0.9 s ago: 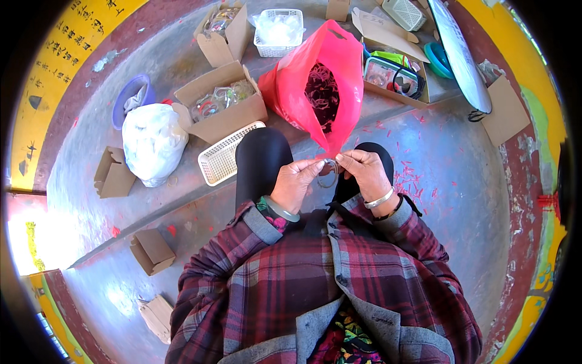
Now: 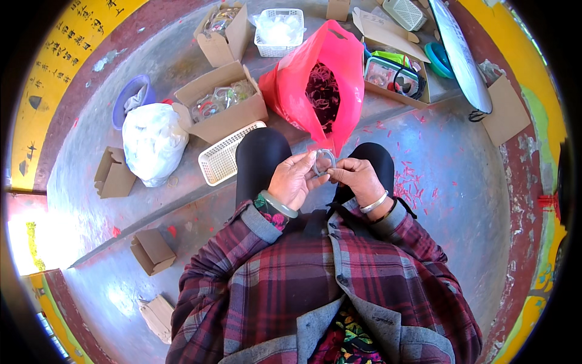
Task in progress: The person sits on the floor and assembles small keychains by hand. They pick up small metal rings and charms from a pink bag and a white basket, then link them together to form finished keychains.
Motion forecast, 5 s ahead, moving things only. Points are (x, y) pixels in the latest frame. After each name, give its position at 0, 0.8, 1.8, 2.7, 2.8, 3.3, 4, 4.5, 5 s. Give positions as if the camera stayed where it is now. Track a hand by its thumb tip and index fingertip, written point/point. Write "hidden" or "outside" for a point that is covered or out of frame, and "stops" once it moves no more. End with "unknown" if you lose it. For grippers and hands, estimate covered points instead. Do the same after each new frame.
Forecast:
small clear packet with metal rings: (324, 163) (336, 151) (327, 167) (330, 170) (330, 170) (327, 177) hidden hidden hidden
left hand: (309, 153)/(321, 154) (323, 166)/(326, 164) (321, 157)/(332, 159) (324, 163)/(332, 162) (324, 163)/(332, 163) (327, 166)/(334, 162) (329, 177)/(333, 174) stops
right hand: (331, 171)/(330, 176) (344, 158)/(340, 164) (336, 169)/(333, 159) (338, 168)/(342, 162) (339, 168)/(344, 162) (336, 167)/(335, 162) (335, 178)/(338, 175) stops

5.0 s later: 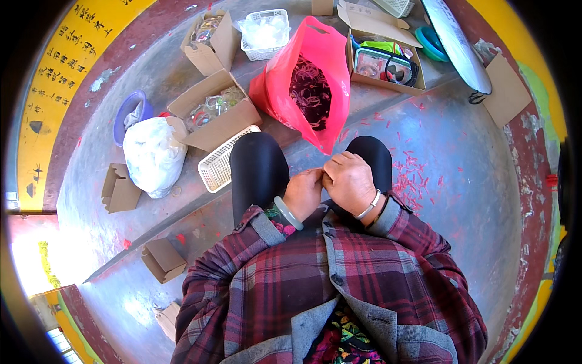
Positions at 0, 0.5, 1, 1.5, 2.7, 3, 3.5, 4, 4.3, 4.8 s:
small clear packet with metal rings: hidden (326, 176) (321, 177) (321, 177) (329, 178) (327, 178) (328, 178) (323, 166) (325, 173) (307, 167)
left hand: (319, 179)/(326, 173) (319, 170)/(329, 169) (312, 167)/(322, 167) (311, 168)/(321, 166) (319, 168)/(329, 166) (316, 167)/(329, 165) (318, 165)/(330, 166) (315, 161)/(323, 159) (320, 166)/(322, 166) (299, 159)/(303, 156)
right hand: (329, 174)/(332, 173) (366, 150)/(364, 150) (427, 180)/(427, 177) (408, 154)/(402, 152) (333, 170)/(329, 163) (334, 172)/(328, 165) (336, 172)/(330, 172) (334, 161)/(332, 155) (331, 168)/(331, 167) (414, 183)/(415, 178)

